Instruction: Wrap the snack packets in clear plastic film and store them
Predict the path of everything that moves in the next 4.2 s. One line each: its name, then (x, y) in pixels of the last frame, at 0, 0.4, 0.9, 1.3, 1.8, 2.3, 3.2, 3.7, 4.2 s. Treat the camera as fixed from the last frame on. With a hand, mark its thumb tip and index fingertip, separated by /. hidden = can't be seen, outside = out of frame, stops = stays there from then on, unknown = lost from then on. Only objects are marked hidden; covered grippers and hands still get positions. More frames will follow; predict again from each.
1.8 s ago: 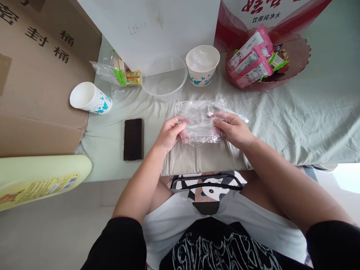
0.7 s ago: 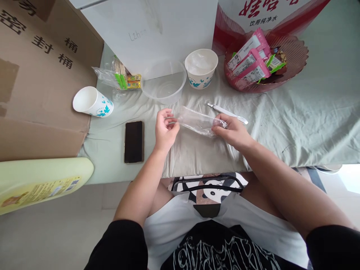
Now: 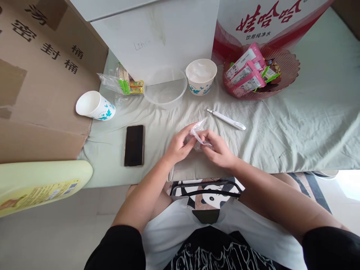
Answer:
clear plastic film: (199, 135) (198, 133) (198, 138) (198, 133) (191, 135) (186, 101) (207, 71) hidden hidden
left hand: (199, 138)/(201, 125) (195, 131)/(195, 131) (200, 145)/(200, 134) (194, 133)/(189, 126) (197, 141)/(189, 132) (187, 106)/(184, 103) (201, 78)/(203, 76) (200, 84)/(201, 84) (202, 81)/(201, 78)
right hand: (200, 147)/(202, 144) (210, 132)/(211, 124) (200, 135)/(205, 135) (201, 131)/(205, 127) (199, 139)/(196, 132) (217, 120)/(213, 113) (224, 116)/(223, 109) (224, 116)/(224, 111) (230, 113)/(230, 112)

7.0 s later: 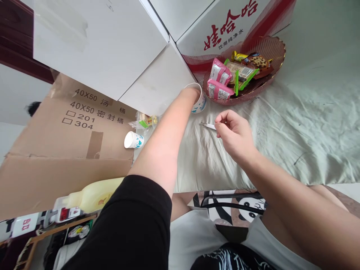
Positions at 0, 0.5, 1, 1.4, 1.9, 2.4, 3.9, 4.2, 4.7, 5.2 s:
clear plastic film: (138, 124) (138, 124) (138, 124) (138, 124) (138, 124) (138, 124) (146, 136) (176, 145) (192, 139) (198, 151)
green-edged snack packets: (143, 121) (143, 121) (143, 121) (143, 121) (143, 121) (143, 121) (152, 133) (183, 142) (196, 141) (202, 150)
right hand: (217, 126)/(216, 124) (214, 131)/(214, 130) (208, 130)/(209, 129) (208, 133)/(207, 131) (207, 148)/(206, 148) (190, 151)/(190, 151) (155, 159)/(147, 157) (188, 170)/(175, 167) (207, 148)/(198, 147) (204, 152)/(189, 146)

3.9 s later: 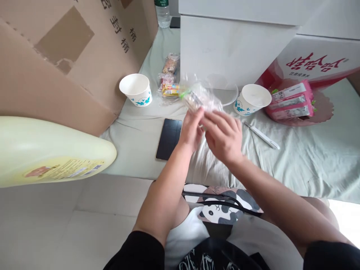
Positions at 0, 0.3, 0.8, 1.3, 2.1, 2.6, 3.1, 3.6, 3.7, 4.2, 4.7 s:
clear plastic film: (198, 96) (237, 127) (239, 130) (244, 144) (244, 140) (230, 132) (219, 123) (227, 126) (228, 126) (206, 111) (239, 139)
green-edged snack packets: (196, 98) (236, 128) (236, 134) (242, 145) (243, 141) (232, 132) (220, 124) (229, 127) (230, 126) (209, 113) (240, 141)
white utility knife: (262, 135) (262, 135) (262, 135) (262, 135) (262, 135) (262, 135) (262, 131) (256, 134) (255, 134) (265, 137) (273, 137)
left hand: (206, 106)/(205, 110) (253, 147)/(242, 132) (254, 145)/(240, 126) (256, 154)/(244, 126) (254, 140)/(242, 141) (248, 131)/(231, 118) (234, 124)/(217, 118) (236, 130)/(220, 124) (238, 131)/(222, 124) (214, 115)/(202, 112) (233, 140)/(225, 122)
right hand: (206, 131)/(197, 123) (233, 159)/(224, 150) (278, 145)/(274, 139) (256, 147)/(246, 135) (254, 145)/(252, 146) (268, 135)/(271, 128) (267, 137)/(260, 138) (262, 143)/(256, 139) (260, 143)/(255, 140) (265, 140)/(261, 139) (262, 147)/(258, 132)

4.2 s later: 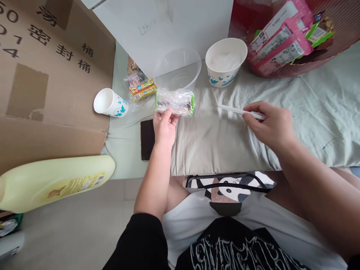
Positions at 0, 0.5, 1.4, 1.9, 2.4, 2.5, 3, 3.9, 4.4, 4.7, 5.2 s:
clear plastic film: (175, 100) (217, 121) (212, 119) (209, 127) (209, 129) (207, 128) (204, 133) (211, 142) (208, 140) (203, 142) (208, 141)
green-edged snack packets: (175, 103) (216, 124) (210, 123) (211, 129) (210, 129) (211, 129) (205, 130) (212, 131) (217, 137) (230, 139) outside
white utility knife: (241, 112) (248, 113) stops
left hand: (173, 107)/(166, 106) (202, 127)/(193, 108) (190, 120)/(183, 111) (199, 132)/(193, 128) (193, 123)/(188, 128) (188, 118)/(184, 123) (192, 118)/(186, 120) (204, 127)/(198, 127) (190, 109)/(190, 119) (183, 111)/(185, 117) (186, 113)/(188, 120)
right hand: (244, 116)/(242, 113) (241, 125)/(232, 108) (251, 112)/(244, 107) (229, 128)/(218, 122) (233, 124)/(227, 129) (232, 127)/(227, 132) (223, 138)/(220, 137) (218, 135)/(214, 122) (225, 134)/(216, 129) (239, 135)/(234, 129) outside

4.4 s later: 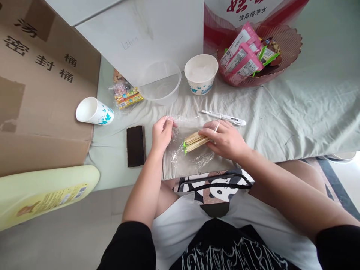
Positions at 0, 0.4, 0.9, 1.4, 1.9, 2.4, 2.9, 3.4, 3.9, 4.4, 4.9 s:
clear plastic film: (191, 144) (188, 146) (192, 145) (192, 146) (191, 147) (184, 143) (195, 140) (194, 135) (197, 133) (196, 137) (200, 135)
green-edged snack packets: (198, 140) (205, 142) (308, 45) (273, 60) (281, 56) stops
left hand: (173, 116)/(174, 125) (167, 118)/(170, 124) (170, 120)/(173, 126) (171, 121)/(173, 128) (175, 122)/(177, 130) (155, 121)/(154, 113) (190, 138)/(192, 128) (175, 136)/(180, 121) (176, 135)/(181, 121) (176, 136)/(180, 117) (178, 141)/(187, 122)
right hand: (205, 137)/(197, 133) (213, 138)/(207, 132) (308, 39)/(332, 54) (294, 40)/(280, 90) (250, 110)/(235, 108) (202, 144)/(196, 142) (210, 140)/(202, 136) (226, 132)/(223, 134) (227, 134)/(224, 135) (224, 141)/(223, 142) (223, 133)/(219, 132)

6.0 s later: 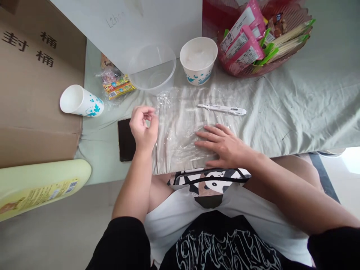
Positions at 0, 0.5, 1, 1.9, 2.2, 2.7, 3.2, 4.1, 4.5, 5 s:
clear plastic film: (190, 127) (194, 120) (200, 109) (195, 109) (193, 111) (194, 118) stops
left hand: (155, 114)/(157, 112) (175, 137)/(181, 136) (162, 125)/(164, 127) (151, 107)/(149, 114) (156, 110)/(152, 115) (157, 112)/(156, 116) (155, 109)/(153, 114) (160, 118)/(157, 110) (159, 116)/(155, 111) (184, 124)/(186, 123)
right hand: (206, 161)/(194, 144) (217, 136)/(211, 136) (240, 120)/(234, 111) (229, 117)/(231, 112) (236, 106)/(237, 110) (231, 112)/(241, 98) (232, 115)/(233, 100) (232, 114)/(232, 105) (234, 115)/(237, 103) (209, 132)/(205, 128)

